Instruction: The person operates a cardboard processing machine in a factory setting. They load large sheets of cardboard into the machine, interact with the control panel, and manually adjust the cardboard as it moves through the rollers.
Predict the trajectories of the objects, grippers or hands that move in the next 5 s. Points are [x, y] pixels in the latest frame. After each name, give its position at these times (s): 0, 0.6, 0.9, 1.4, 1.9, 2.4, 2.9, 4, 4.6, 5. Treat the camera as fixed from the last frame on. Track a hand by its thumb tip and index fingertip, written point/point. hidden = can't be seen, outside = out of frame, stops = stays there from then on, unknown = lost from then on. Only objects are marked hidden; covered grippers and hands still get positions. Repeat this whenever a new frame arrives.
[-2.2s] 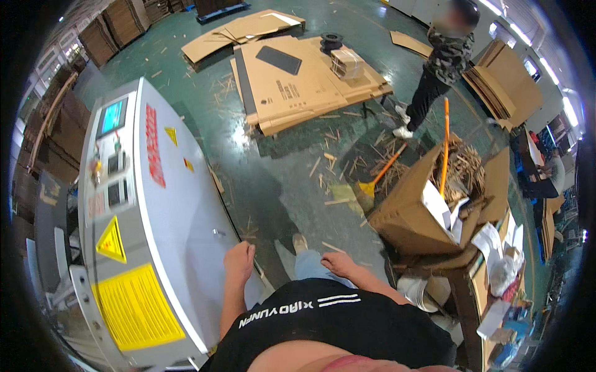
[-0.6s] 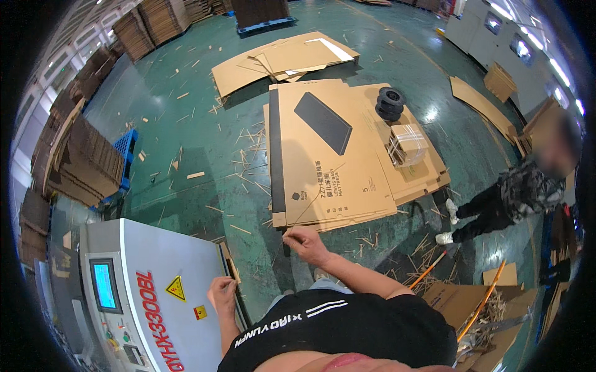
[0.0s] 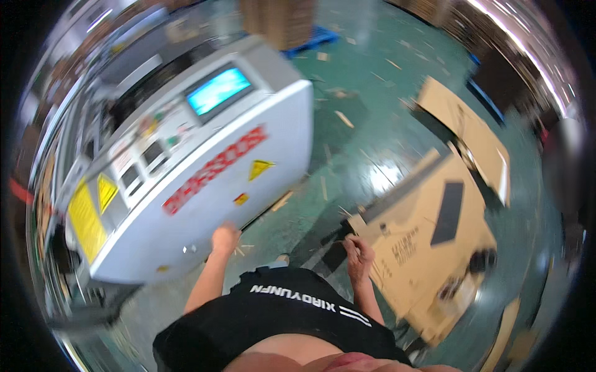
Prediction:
long thin strip: [337, 246] [237, 217] [167, 112] hidden hidden hidden hidden hidden hidden hidden
left hand: [238, 230]/[233, 226] [244, 227]/[241, 220] [192, 169]/[191, 164] [189, 138]/[183, 147] [184, 106]/[175, 110] [270, 19]/[266, 17] [292, 21]/[288, 23] [284, 2]/[282, 2] outside outside
right hand: [347, 241]/[347, 240] [238, 211]/[235, 207] [275, 180]/[271, 163] [349, 133]/[345, 128] [334, 95]/[331, 96] [343, 60]/[343, 65] [337, 20]/[334, 24] outside outside outside

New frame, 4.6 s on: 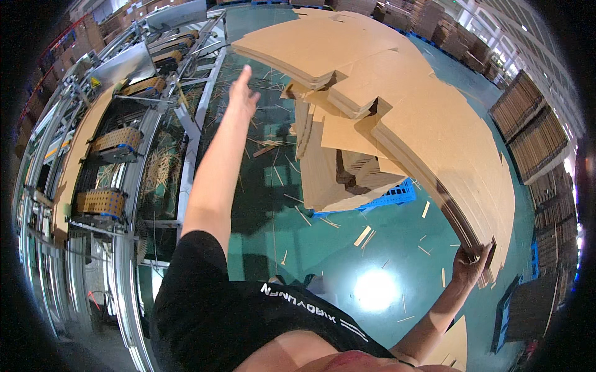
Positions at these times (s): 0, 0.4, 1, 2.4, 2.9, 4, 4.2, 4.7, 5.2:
stack of die-cut cardboard sheets: [405, 98] [387, 92] [352, 58] [75, 78] [67, 113] [75, 147] [65, 139] [63, 148] [65, 147]
left hand: [250, 68]/[243, 79] [259, 27]/[251, 32] [292, 30]/[289, 38] unknown
right hand: [489, 246]/[482, 242] [344, 238]/[341, 201] [484, 241]/[476, 240] outside [118, 65]/[118, 70] [111, 94]/[115, 98] [117, 96]/[122, 102] [109, 99]/[109, 103] [108, 103]/[108, 109]

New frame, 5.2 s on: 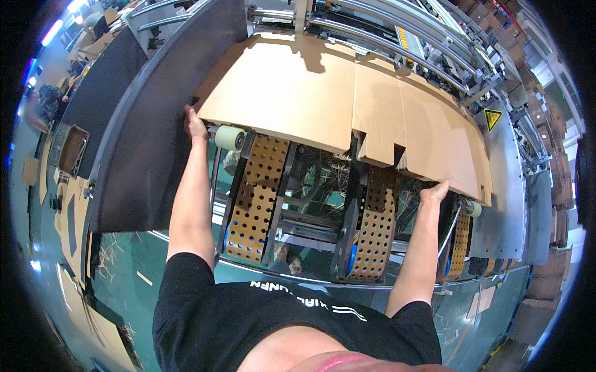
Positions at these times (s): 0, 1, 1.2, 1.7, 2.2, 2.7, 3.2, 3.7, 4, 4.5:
stack of die-cut cardboard sheets: [368, 107] [217, 175] [217, 175] hidden hidden hidden hidden hidden hidden hidden
left hand: [191, 105]/[200, 105] [169, 307]/[169, 303] [142, 319]/[142, 315] [109, 286]/[109, 283] [127, 302]/[131, 304] [62, 204]/[63, 204] [43, 172]/[44, 173] [87, 132]/[87, 133] [111, 79]/[112, 77] [128, 70]/[129, 71]
right hand: [452, 177]/[444, 169] [152, 278]/[141, 258] [120, 296]/[107, 282] [85, 264]/[77, 257] [63, 224]/[60, 221] [62, 182]/[61, 179] [83, 134]/[85, 130] [116, 119]/[121, 118] [126, 77]/[130, 75] [146, 30]/[150, 27]

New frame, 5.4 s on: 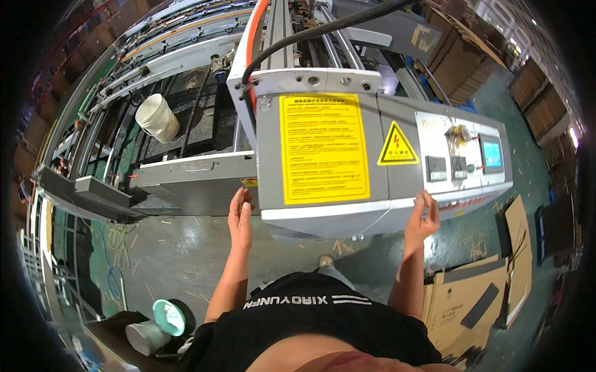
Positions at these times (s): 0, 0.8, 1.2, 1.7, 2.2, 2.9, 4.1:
left hand: [246, 206]/[241, 191] [235, 197]/[228, 186] [220, 203]/[215, 193] [220, 208]/[216, 199] [240, 209]/[232, 200] [254, 203]/[246, 192] [239, 223]/[229, 207]
right hand: [420, 199]/[423, 194] [498, 175]/[502, 170] [498, 163]/[502, 157] [494, 161]/[496, 156] [499, 161]/[499, 158] [506, 178]/[508, 177] [357, 269]/[360, 265]

